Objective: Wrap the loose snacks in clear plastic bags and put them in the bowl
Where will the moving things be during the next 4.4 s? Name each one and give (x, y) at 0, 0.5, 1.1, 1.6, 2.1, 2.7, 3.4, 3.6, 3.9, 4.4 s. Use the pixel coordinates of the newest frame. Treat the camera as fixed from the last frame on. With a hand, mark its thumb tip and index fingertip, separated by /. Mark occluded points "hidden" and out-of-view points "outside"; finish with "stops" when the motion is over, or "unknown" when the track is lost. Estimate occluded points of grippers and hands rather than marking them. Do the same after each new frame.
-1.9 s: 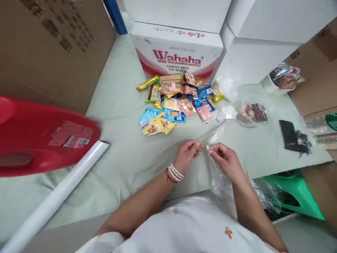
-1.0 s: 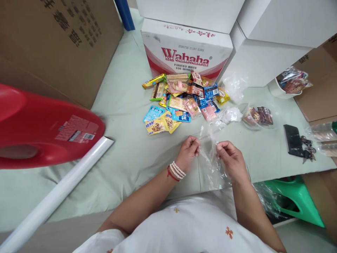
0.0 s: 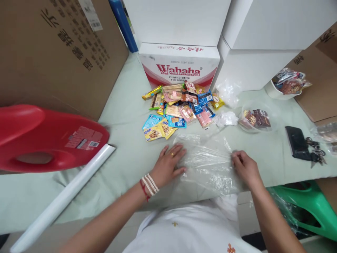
clear plastic bag: (205, 163) (202, 164) (203, 168) (203, 170) (200, 169) (197, 168) (195, 151) (191, 149) (194, 147) (200, 155)
pink snack packet: (204, 119) (204, 116) (201, 160) stops
pink and orange snack packet: (187, 113) (187, 113) (187, 113) (196, 124) (192, 159) (199, 158) stops
left hand: (184, 167)/(187, 150) (179, 174)/(182, 150) (186, 172)/(182, 149) (181, 179)/(177, 149) (179, 175)/(183, 158) (174, 198)/(187, 182) (172, 154)/(172, 157) (165, 148)/(163, 144) (189, 168)/(200, 160) (195, 166)/(200, 161)
right hand: (234, 154)/(234, 158) (207, 117)/(209, 116) (200, 137)/(196, 133) (201, 130)/(198, 122) (199, 164)/(189, 153) (210, 172)/(200, 154) (220, 147)/(216, 148) (214, 137)/(213, 140) (196, 138)/(193, 127) (206, 158)/(198, 159)

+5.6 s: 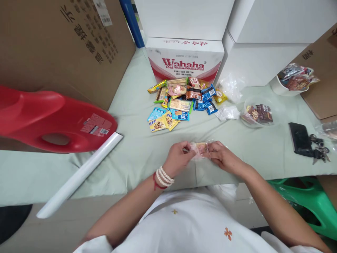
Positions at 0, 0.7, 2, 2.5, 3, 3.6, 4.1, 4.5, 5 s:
clear plastic bag: (200, 150) (212, 149) (209, 149) (208, 150) (203, 145) (209, 143) (251, 109) (252, 109) (255, 105)
pink snack packet: (201, 150) (206, 150) (206, 150) (206, 150) (203, 145) (209, 143) (251, 109) (252, 110) (257, 107)
pink and orange snack packet: (200, 149) (205, 150) (205, 149) (205, 150) (203, 145) (209, 143) (251, 109) (252, 109) (255, 105)
left hand: (195, 150)/(193, 154) (198, 150)/(196, 145) (197, 150)/(195, 145) (198, 151)/(197, 144) (200, 151)/(198, 149) (215, 161)/(218, 148) (179, 151)/(179, 148) (178, 153)/(179, 151) (178, 148)/(179, 149)
right hand: (209, 156)/(201, 159) (231, 139)/(230, 141) (226, 142)/(221, 143) (220, 151)/(218, 143) (211, 152)/(206, 152) (217, 145)/(214, 143) (258, 107)/(256, 109) (261, 107)/(260, 107) (227, 116)/(226, 118)

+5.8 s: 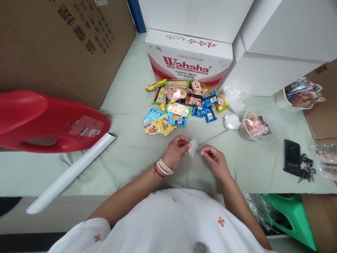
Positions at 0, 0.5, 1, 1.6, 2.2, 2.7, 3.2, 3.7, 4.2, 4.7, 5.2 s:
clear plastic bag: (193, 148) (192, 152) (195, 149) (196, 145) (197, 148) (200, 139) (192, 135) (200, 153) (189, 152) (195, 143) (193, 145)
left hand: (194, 144)/(187, 142) (191, 146)/(185, 145) (191, 149)/(185, 145) (200, 147)/(195, 149) (197, 154)/(197, 151) (190, 149)/(186, 158) (186, 140)/(180, 143) (187, 144)/(179, 143) (177, 133)/(171, 128) (178, 161)/(177, 148) (185, 158)/(182, 152)
right hand: (202, 152)/(202, 155) (205, 151)/(205, 153) (199, 148)/(200, 151) (201, 152)/(202, 153) (203, 152)/(204, 152) (205, 148)/(207, 149) (208, 154)/(208, 158) (209, 148)/(208, 147) (204, 144)/(204, 146) (215, 139)/(215, 146) (209, 148)/(204, 155)

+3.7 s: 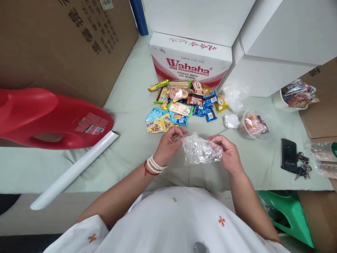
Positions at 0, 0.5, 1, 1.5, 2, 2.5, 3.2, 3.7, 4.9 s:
clear plastic bag: (201, 150) (190, 150) (196, 141) (194, 143) (192, 143) (193, 144) (198, 137) stops
left hand: (189, 140)/(181, 140) (179, 132)/(172, 127) (180, 158)/(179, 146) (186, 155)/(183, 150) (187, 153)/(180, 142) (176, 145)/(174, 136) (193, 163)/(194, 156) (193, 160)/(193, 161) (198, 160)/(198, 161)
right hand: (210, 145)/(209, 144) (205, 142)/(205, 144) (215, 137)/(215, 144) (210, 145)/(204, 152) (201, 150)/(199, 156) (203, 152)/(204, 157) (208, 149)/(209, 153) (205, 159)/(204, 165) (210, 160)/(209, 162)

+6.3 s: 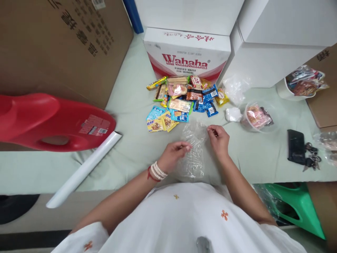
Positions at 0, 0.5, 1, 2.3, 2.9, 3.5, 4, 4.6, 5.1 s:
clear plastic bag: (193, 150) (195, 155) (193, 156) (192, 159) (192, 158) (190, 150) (209, 144) (190, 153) (198, 153)
left hand: (193, 147)/(192, 149) (204, 138)/(200, 139) (200, 144)/(196, 145) (202, 149)/(198, 150) (203, 148)/(199, 152) (188, 143)/(186, 138) (197, 137)/(190, 140) (172, 158)/(168, 143) (179, 137)/(175, 149)
right hand: (209, 129)/(207, 129) (211, 142)/(208, 139) (203, 140)/(204, 140) (200, 147)/(201, 149) (198, 147)/(199, 145) (210, 138)/(211, 140) (230, 140)/(227, 130) (214, 143)/(212, 145) (220, 152)/(219, 148)

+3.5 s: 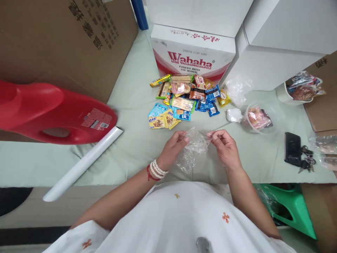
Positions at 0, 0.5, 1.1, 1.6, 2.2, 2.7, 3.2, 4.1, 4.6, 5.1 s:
clear plastic bag: (192, 148) (211, 142) (191, 151) (199, 151) (191, 149) (200, 151) (197, 152) (197, 150) (197, 154) (199, 156)
green-edged wafer packet: (183, 103) (183, 103) (183, 103) (183, 103) (183, 103) (183, 103) (180, 103) (178, 83) (196, 100) (200, 143)
green-edged wafer packet: (181, 79) (181, 79) (181, 79) (181, 79) (181, 79) (181, 79) (181, 79) (177, 81) (194, 97) (200, 141)
pink biscuit packet: (181, 89) (181, 89) (181, 89) (181, 89) (181, 89) (181, 89) (181, 89) (181, 89) (180, 103) (184, 103)
left hand: (190, 140)/(188, 136) (200, 134)/(193, 137) (173, 155)/(170, 140) (181, 135)/(176, 147) unknown
right hand: (213, 136)/(213, 139) (231, 139)/(229, 130) (215, 142)/(213, 144) (220, 150)/(219, 147) (214, 132)/(215, 135) (223, 135)/(224, 140) (181, 110)/(185, 102) (179, 91)/(185, 83) (193, 110)/(199, 101) (202, 150)/(204, 140)

